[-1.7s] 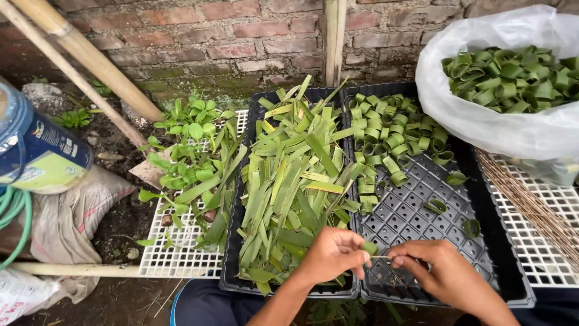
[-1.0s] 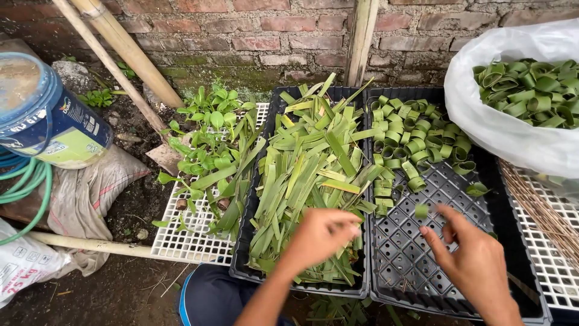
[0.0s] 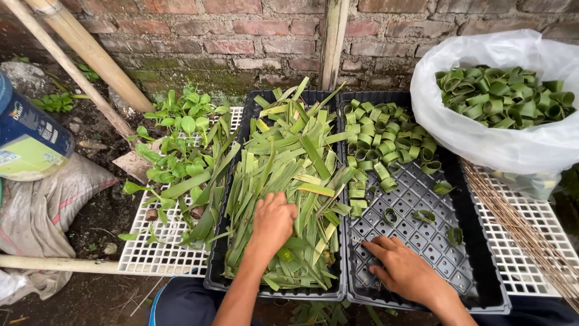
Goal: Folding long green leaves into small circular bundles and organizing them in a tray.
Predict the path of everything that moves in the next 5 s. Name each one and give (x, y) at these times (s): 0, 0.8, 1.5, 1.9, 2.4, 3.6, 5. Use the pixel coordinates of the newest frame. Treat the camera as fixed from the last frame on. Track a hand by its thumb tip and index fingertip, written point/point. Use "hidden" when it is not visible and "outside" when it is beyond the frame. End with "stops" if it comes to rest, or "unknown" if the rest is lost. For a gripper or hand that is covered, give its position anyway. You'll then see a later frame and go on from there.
green leaf strip: hidden hidden hidden hidden (294, 188) (279, 188) (353, 233)
left hand: (284, 221)/(293, 221) (268, 210)/(266, 213) (286, 203)/(272, 197) (277, 199)/(272, 200) (264, 190)/(266, 182) (263, 191)/(262, 186) (351, 236)/(352, 221)
right hand: (370, 267)/(363, 242) (369, 268)/(364, 244) (369, 268)/(364, 244) (370, 268)/(364, 245) (370, 265)/(365, 245) (369, 263)/(363, 241) (356, 241)/(349, 245)

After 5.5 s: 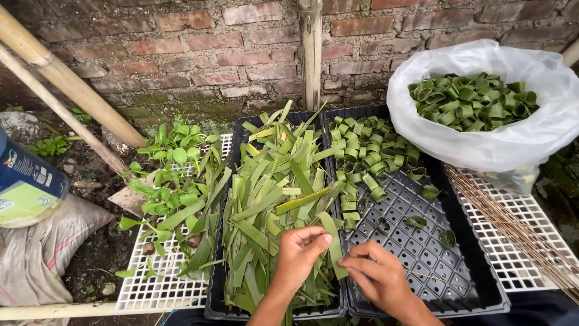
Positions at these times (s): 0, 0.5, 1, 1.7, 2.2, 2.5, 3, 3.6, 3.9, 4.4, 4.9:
green leaf strip: (333, 244) (345, 250) (350, 254) (354, 264) (354, 248) (352, 243) (345, 241) (342, 242) (347, 244) (352, 246) (353, 249)
thin wooden stick: hidden hidden hidden hidden hidden hidden hidden (412, 253) (419, 262) (424, 271) (418, 271)
left hand: (331, 238)/(332, 232) (340, 245)/(346, 234) (343, 249)/(349, 242) (343, 253)/(356, 256) (357, 257)/(353, 252) (353, 252)/(352, 250) (348, 246)/(352, 243) (344, 249)/(349, 243) (350, 253)/(354, 243) (353, 252)/(357, 245) (353, 257)/(355, 247)
right hand: (346, 267)/(340, 261) (350, 262)/(346, 253) (351, 257)/(346, 261) (363, 256)/(357, 280) (356, 254)/(354, 264) (357, 249)/(354, 250) (363, 263)/(363, 255) (383, 251)/(372, 242) (366, 257)/(362, 251) (362, 259)/(364, 255) (361, 260)/(360, 257)

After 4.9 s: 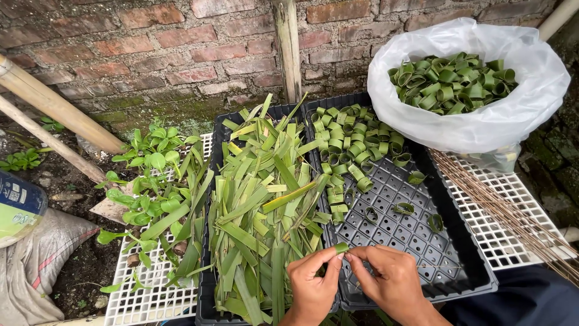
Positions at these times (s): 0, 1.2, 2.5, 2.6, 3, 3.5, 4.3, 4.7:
green leaf strip: (341, 247) (342, 246) (343, 256) (344, 253) (345, 250) (339, 245) (337, 243) (359, 238)
thin wooden stick: (407, 264) hidden hidden hidden (408, 247) (401, 257) (405, 250) (419, 244)
left hand: (341, 255)/(343, 245) (338, 253)/(344, 240) (340, 260)/(343, 255) (339, 258)/(342, 253) (342, 258)/(348, 250) (340, 253)/(344, 244) (339, 251)/(342, 247) (326, 244)/(333, 239)
right hand: (350, 258)/(349, 254) (347, 255)/(347, 250) (347, 261)/(345, 260) (348, 258)/(347, 255) (353, 258)/(352, 254) (357, 256)/(351, 250) (360, 256)/(355, 250) (367, 243)/(363, 245)

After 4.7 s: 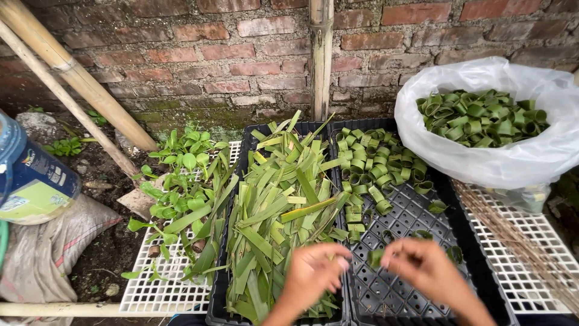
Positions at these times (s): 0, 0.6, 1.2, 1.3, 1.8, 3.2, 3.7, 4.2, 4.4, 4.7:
green leaf strip: (375, 258) (387, 233) stops
thin wooden stick: (436, 273) (454, 269) (446, 270) (444, 271) hidden hidden hidden hidden hidden hidden
short curled green leaf piece: hidden hidden hidden hidden hidden hidden (329, 247) (382, 244) stops
yellow-edged leaf strip: (308, 209) (302, 183) (299, 187) (299, 187) (299, 187) hidden hidden hidden hidden hidden
left hand: (343, 259)/(350, 255) (298, 214)/(293, 206) (274, 221)/(266, 203) (281, 224)/(277, 209) (294, 278)/(275, 276) (287, 243)/(295, 221) (330, 254)/(333, 242) (306, 270)/(309, 282) (312, 277)/(299, 280) (312, 288)/(299, 288)
right hand: (383, 263)/(379, 265) (404, 258)/(406, 249) (395, 264)/(396, 256) (393, 264)/(394, 254) (388, 269)/(381, 262) (380, 269)/(378, 258) (381, 271)/(381, 264) stops

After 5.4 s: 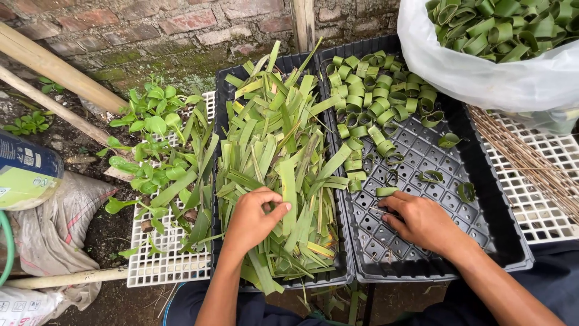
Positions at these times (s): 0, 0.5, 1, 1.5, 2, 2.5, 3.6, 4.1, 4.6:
green leaf strip: (288, 195) (329, 194) (336, 209) (344, 216) (356, 221) (360, 221) (358, 223) (356, 220) (355, 206)
left hand: (284, 205)/(285, 211) (334, 203)/(331, 207) (333, 200)/(334, 200) (330, 206)/(339, 195) (340, 218)/(356, 217) (340, 220)/(357, 214) (344, 221)/(356, 216) (340, 214)/(347, 200) (355, 221)/(355, 219)
right hand: (384, 219)/(384, 212) (353, 230)/(348, 219) (353, 239)/(340, 234) (350, 217)/(349, 228) (355, 221)/(351, 230) (354, 226)/(350, 234) (359, 224)/(349, 228) (357, 225)/(354, 232) (358, 218)/(350, 220)

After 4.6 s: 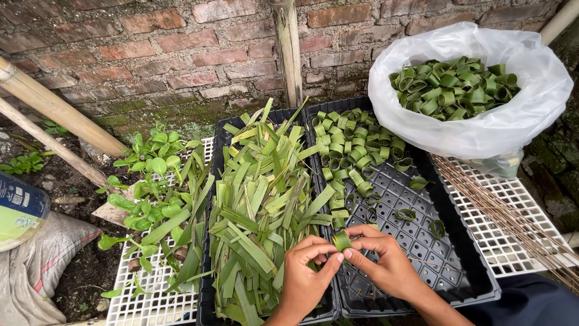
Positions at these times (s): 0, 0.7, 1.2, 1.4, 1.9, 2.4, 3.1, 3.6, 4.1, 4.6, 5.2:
green leaf strip: (342, 241) (343, 241) (346, 244) (344, 244) (344, 240) (340, 238) (326, 234) (334, 241) (338, 245) stops
thin wooden stick: hidden hidden hidden hidden hidden hidden hidden (405, 262) (408, 257) (404, 258) (411, 252)
left hand: (342, 254)/(342, 252) (343, 256)/(344, 245) (344, 255)/(342, 255) (342, 254)/(340, 256) (344, 252)/(342, 253) (344, 250)/(345, 241) (330, 243)/(335, 235) (340, 253)/(341, 240) (344, 256)/(343, 242) (342, 253)/(345, 245) (343, 255)/(349, 246)
right hand: (345, 251)/(338, 254) (348, 252)/(343, 253) (349, 250)/(344, 253) (350, 251)/(342, 248) (348, 250)/(342, 251) (345, 249)/(343, 245) (365, 244)/(368, 255) (354, 258)/(354, 255) (351, 262)/(353, 262) (348, 257)/(348, 259) (352, 255)/(355, 255)

